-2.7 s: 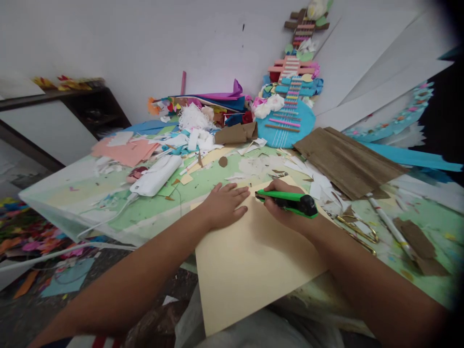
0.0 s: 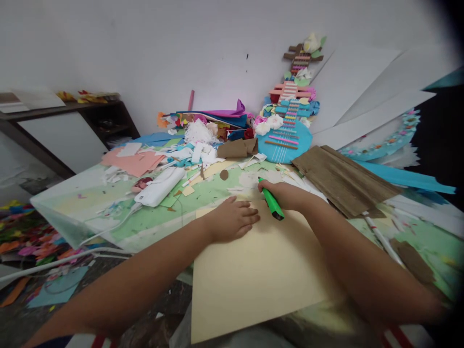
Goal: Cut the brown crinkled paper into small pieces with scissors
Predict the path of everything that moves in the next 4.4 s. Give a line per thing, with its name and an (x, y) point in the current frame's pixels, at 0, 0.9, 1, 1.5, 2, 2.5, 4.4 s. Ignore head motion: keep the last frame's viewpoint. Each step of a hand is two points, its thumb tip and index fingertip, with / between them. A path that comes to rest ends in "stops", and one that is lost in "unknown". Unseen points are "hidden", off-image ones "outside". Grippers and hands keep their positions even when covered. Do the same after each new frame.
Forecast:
green utility knife: (272, 201) (300, 184) (309, 179) (331, 176) (381, 187) (391, 201) hidden
large cream paper sheet: (257, 266) (257, 266) (257, 266) (261, 271) (259, 267) outside (286, 314)
small cream paper strip: hidden (283, 182) (289, 182) (305, 191) (327, 196) (316, 200) (324, 208)
left hand: (252, 227)/(263, 221) (249, 243)/(261, 224) (250, 243)/(260, 222) (257, 233)/(251, 210) (246, 209)/(246, 201) (238, 241)/(230, 228) (219, 332)/(230, 322)
right hand: (272, 202)/(261, 193) (289, 182)/(290, 170) (292, 181)/(294, 168) (306, 178)/(321, 168) (336, 184)/(354, 172) (334, 190)/(365, 176) unknown

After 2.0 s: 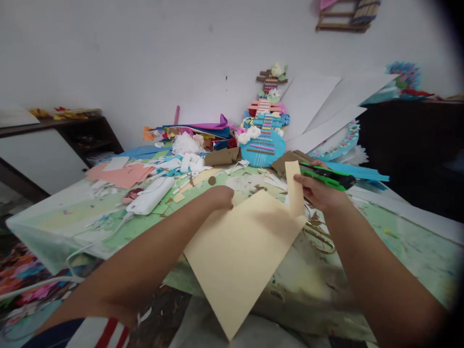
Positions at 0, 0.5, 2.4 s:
large cream paper sheet: (243, 246) (257, 285) (267, 284)
small cream paper strip: (294, 189) (283, 190) (294, 199)
left hand: (232, 207)/(232, 201) (225, 230)/(218, 222) (215, 317)/(225, 309)

